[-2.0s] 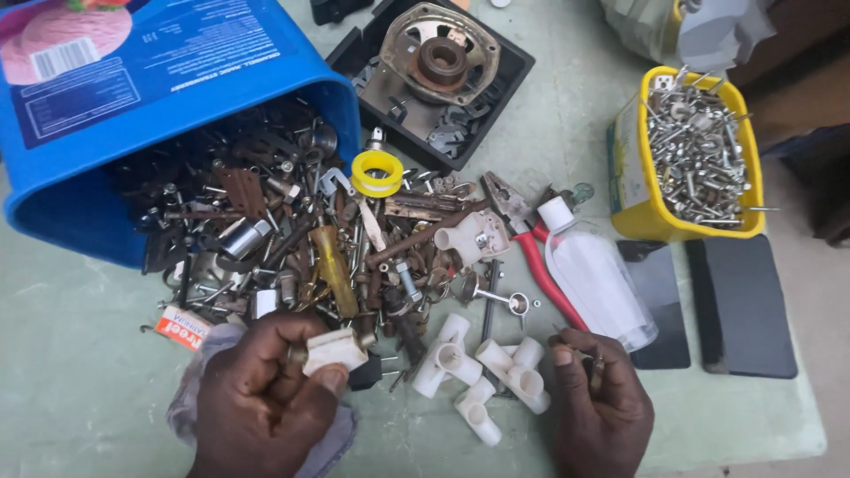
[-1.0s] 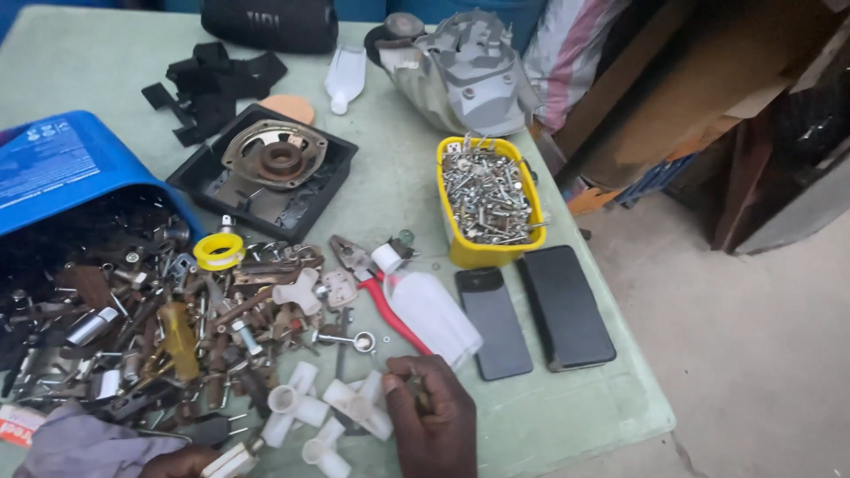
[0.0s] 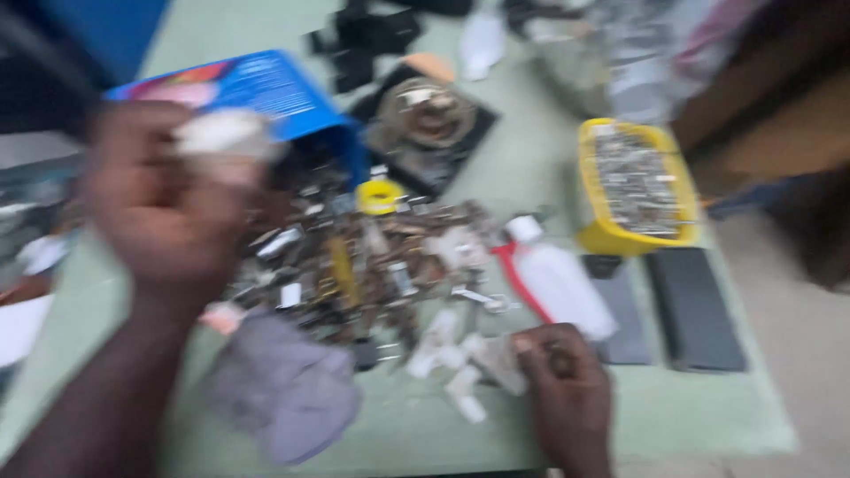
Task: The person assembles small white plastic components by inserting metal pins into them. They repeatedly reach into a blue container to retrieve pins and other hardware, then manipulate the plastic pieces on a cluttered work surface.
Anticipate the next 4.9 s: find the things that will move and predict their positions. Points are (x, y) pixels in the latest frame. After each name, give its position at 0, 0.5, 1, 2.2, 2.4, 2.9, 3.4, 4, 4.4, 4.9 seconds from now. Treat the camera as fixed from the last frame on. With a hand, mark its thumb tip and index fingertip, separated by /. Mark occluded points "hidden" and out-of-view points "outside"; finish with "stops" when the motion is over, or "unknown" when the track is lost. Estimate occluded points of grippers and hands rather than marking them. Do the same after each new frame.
white plastic block with metal rollers: (223, 135) (373, 239) (348, 226) (361, 220) (373, 232) (389, 240) (390, 239) (404, 253) (409, 265) (416, 280)
small bunch of metal pins: (559, 356) (512, 314) (520, 321) (424, 429) (421, 388) (400, 375) (422, 345) (454, 299) (452, 296) (463, 309)
small white elbow connector: (465, 393) (465, 393) (465, 393) (452, 376) (460, 349) stops
left hand: (246, 152)/(202, 119) (369, 259)/(363, 227) (349, 248)/(348, 223) (361, 235)/(353, 230) (373, 243)/(368, 240) (385, 257)/(374, 250) (387, 257)/(371, 249) (398, 275)/(390, 261) (403, 287)/(400, 262) (401, 290)/(391, 274)
right hand: (520, 344)/(525, 353) (495, 325)/(492, 312) (503, 327)/(505, 320) (402, 438)/(393, 406) (406, 393)/(403, 358) (395, 378)/(393, 363) (428, 353)/(429, 361) (420, 288)/(419, 299) (419, 285)/(418, 297) (433, 302)/(429, 293)

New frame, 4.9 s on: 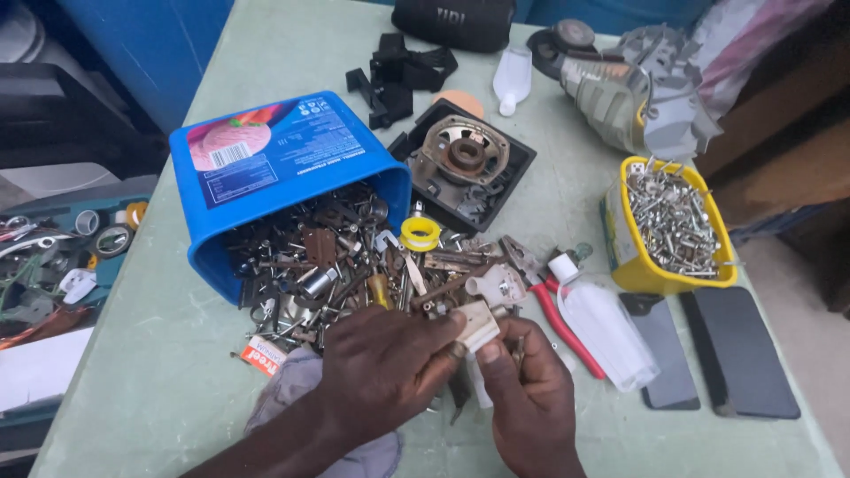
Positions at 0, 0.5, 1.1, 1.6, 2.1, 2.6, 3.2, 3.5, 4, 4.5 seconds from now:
white plastic block with metal rollers: (474, 325) (467, 323) (466, 328) (450, 302) (327, 203) (386, 243) (396, 258) (396, 260) (397, 261) (412, 273)
small bunch of metal pins: (518, 353) (514, 358) (516, 361) (515, 392) (485, 421) (470, 443) (547, 428) (586, 420) (612, 410) (571, 400)
white multi-way pipe connector: (543, 375) (543, 375) (543, 375) (543, 375) (543, 375) (543, 375) (543, 375) (544, 371) (529, 364) (529, 364)
left hand: (462, 337)/(456, 322) (464, 339)/(455, 309) (461, 348)/(458, 329) (441, 317)/(443, 284) (331, 222)/(311, 206) (390, 261)/(379, 248) (399, 274)/(387, 252) (399, 275)/(388, 258) (399, 276)/(389, 258) (413, 291)/(405, 268)
right hand: (488, 346)/(481, 335) (479, 345)/(476, 347) (478, 346)/(471, 356) (481, 376)/(482, 379) (454, 412)/(452, 397) (455, 447)/(451, 434) (555, 424)/(547, 418) (543, 414)/(555, 392) (581, 394)/(578, 380) (551, 396)/(549, 390)

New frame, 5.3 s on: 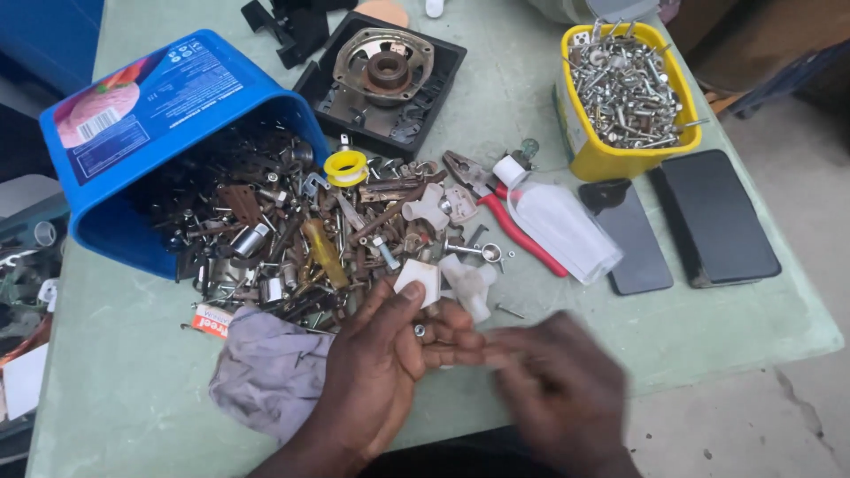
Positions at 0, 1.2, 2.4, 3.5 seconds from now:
white plastic block with metal rollers: (418, 281) (410, 367) (614, 319) hidden
small bunch of metal pins: hidden (523, 271) (664, 315) hidden
left hand: (416, 290)/(425, 299) (412, 383)/(411, 360) (478, 407)/(490, 387) (308, 333)/(304, 298)
right hand: (494, 350)/(487, 340) (515, 276)/(514, 267) (637, 316)/(638, 308) (499, 329)/(497, 319)

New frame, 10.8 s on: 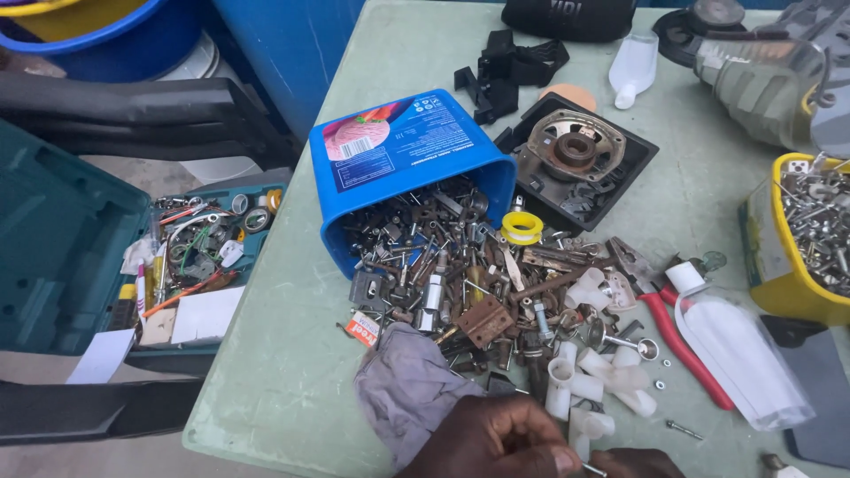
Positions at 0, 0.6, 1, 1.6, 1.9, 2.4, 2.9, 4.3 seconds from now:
white plastic block with metal rollers: (789, 471) (789, 471) (789, 471) (789, 471) (789, 471) (789, 471) outside (750, 453)
thin silver pin: (594, 469) outside outside (682, 449) (662, 430) (726, 457) outside outside
left hand: (577, 461)/(560, 459) (577, 474)/(575, 470) outside/(606, 470) outside outside/(570, 465) outside/(632, 463) outside/(704, 450) (720, 460)/(718, 436)
right hand: (609, 451)/outside outside outside (691, 459)/(696, 442) (679, 442)/(672, 423) outside outside outside

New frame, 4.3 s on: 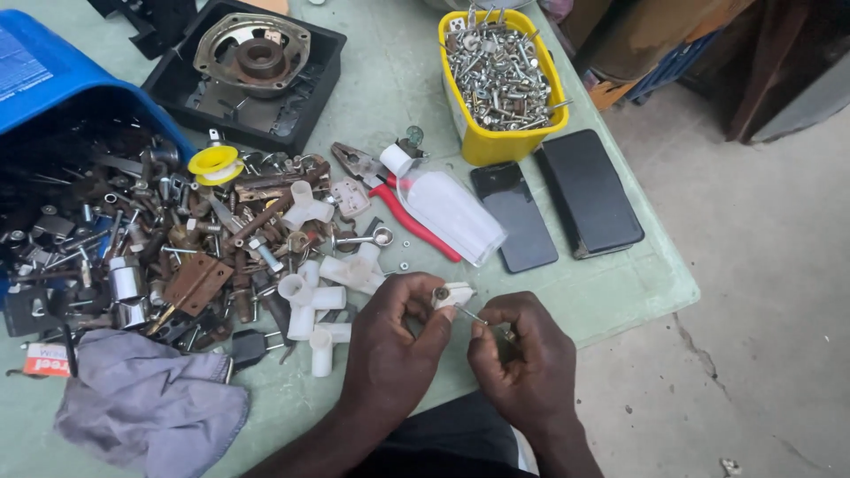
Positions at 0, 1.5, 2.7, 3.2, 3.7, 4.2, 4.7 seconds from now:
white plastic block with metal rollers: (453, 295) (443, 295) (315, 334) (262, 282) (245, 293) (284, 322) (296, 317)
small bunch of metal pins: (509, 340) (490, 317) hidden hidden hidden (126, 199) (153, 223)
thin silver pin: (471, 315) (462, 316) hidden hidden hidden (91, 234) (131, 250)
left hand: (447, 311)/(444, 292) (437, 315)/(439, 291) (316, 337)/(334, 315) (262, 296)/(284, 259) (258, 302)/(262, 273) (290, 320)/(297, 301) (303, 320)/(310, 300)
right hand: (479, 325)/(484, 324) (475, 321)/(476, 356) unknown

